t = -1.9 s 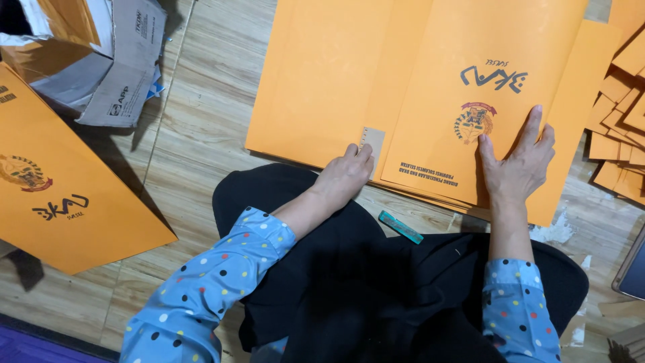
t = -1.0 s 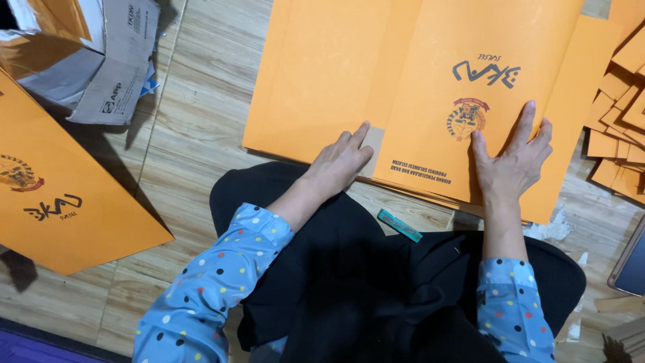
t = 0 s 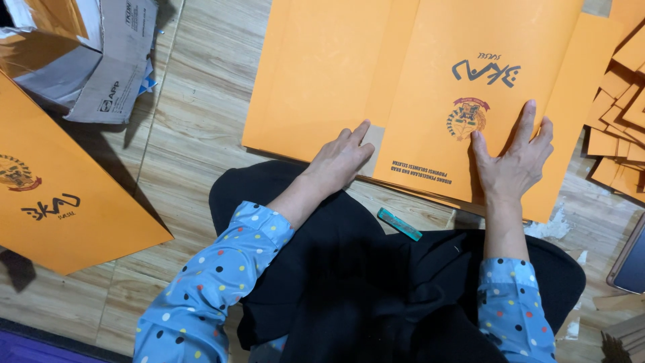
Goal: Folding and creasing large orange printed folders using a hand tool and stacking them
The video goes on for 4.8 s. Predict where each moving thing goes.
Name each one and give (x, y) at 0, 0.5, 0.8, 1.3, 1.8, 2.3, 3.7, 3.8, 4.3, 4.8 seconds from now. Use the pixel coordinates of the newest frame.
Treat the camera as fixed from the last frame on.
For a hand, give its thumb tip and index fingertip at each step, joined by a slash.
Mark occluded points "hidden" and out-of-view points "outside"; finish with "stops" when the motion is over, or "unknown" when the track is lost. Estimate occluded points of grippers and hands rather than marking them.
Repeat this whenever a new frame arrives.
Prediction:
left hand: (349, 159)/(358, 156) (350, 160)/(360, 155) (354, 171)/(363, 145) (360, 150)/(363, 152) (346, 157)/(363, 151) (349, 166)/(363, 150) (352, 169)/(363, 149) (351, 167)/(360, 151) (354, 154)/(366, 153) (367, 156)/(369, 158)

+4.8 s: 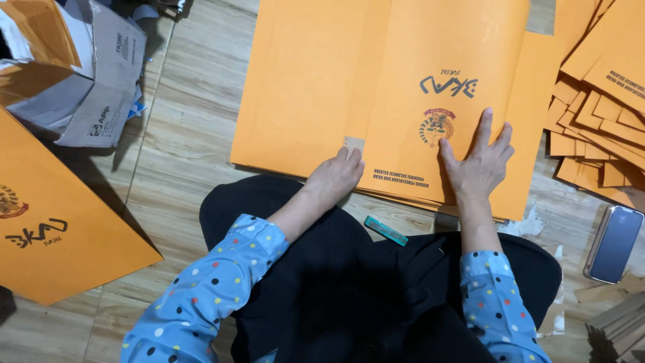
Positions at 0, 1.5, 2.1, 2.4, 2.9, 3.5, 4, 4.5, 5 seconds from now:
orange printed folder: (443, 99) (436, 110) (434, 107) (434, 106) (431, 108) (429, 111) (428, 113) (430, 108) (434, 108)
left hand: (351, 166)/(353, 168) (350, 172)/(357, 166) (443, 153)/(447, 138) (441, 159)/(463, 142) (435, 157)/(466, 139) (430, 162)/(465, 139) (426, 161)/(465, 140) (424, 157)/(462, 138) (477, 193)/(500, 182)
right hand: (440, 141)/(489, 111) (445, 143)/(485, 119) (455, 144)/(483, 118) (453, 164)/(481, 138) (476, 179)/(524, 173) (505, 78)/(553, 72) (510, 56)/(555, 45) (478, 200)/(512, 177) (475, 209)/(510, 182)

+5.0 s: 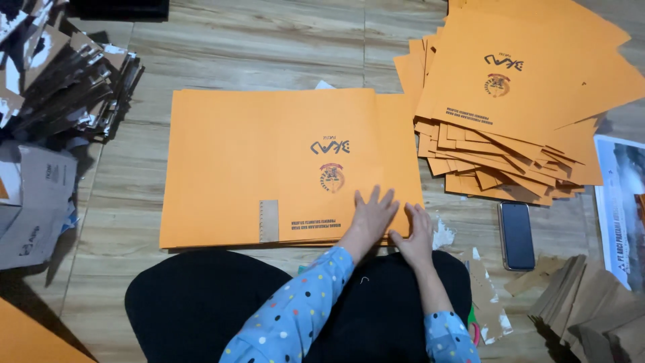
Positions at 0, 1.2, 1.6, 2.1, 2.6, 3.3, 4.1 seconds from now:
orange printed folder: (330, 161) (292, 149) stops
small cardboard strip: (269, 221) (217, 179) stops
left hand: (382, 220)/(397, 206) (342, 223)/(342, 188) (342, 221)/(341, 185) (341, 222)/(342, 185) (341, 221)/(341, 184) (340, 219)/(342, 184) (336, 217)/(342, 185)
right hand: (388, 233)/(407, 204) (482, 125)/(495, 112) (455, 125)/(485, 117) (447, 127)/(474, 104) (470, 126)/(483, 103) (481, 124)/(491, 101) (475, 130)/(490, 104)

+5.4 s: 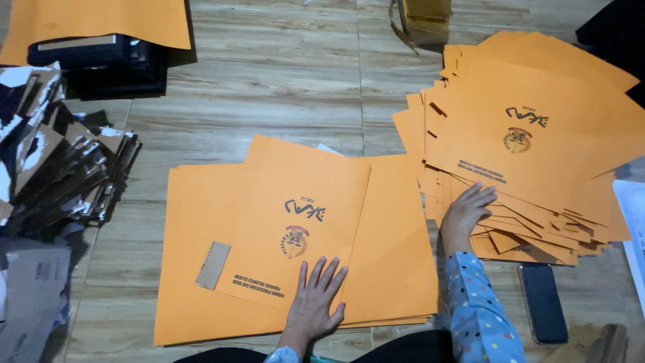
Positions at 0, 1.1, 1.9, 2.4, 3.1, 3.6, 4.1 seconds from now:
left hand: (343, 307)/(346, 269) (343, 303)/(347, 268) (343, 303)/(347, 268) (344, 304)/(349, 269) (345, 306)/(349, 271) (344, 308)/(350, 273) (340, 307)/(354, 280)
right hand: (468, 204)/(482, 184) (469, 204)/(482, 185) (469, 206)/(482, 185) (416, 229)/(445, 211) (390, 257)/(411, 235) (390, 258)/(410, 238) outside/(338, 360)

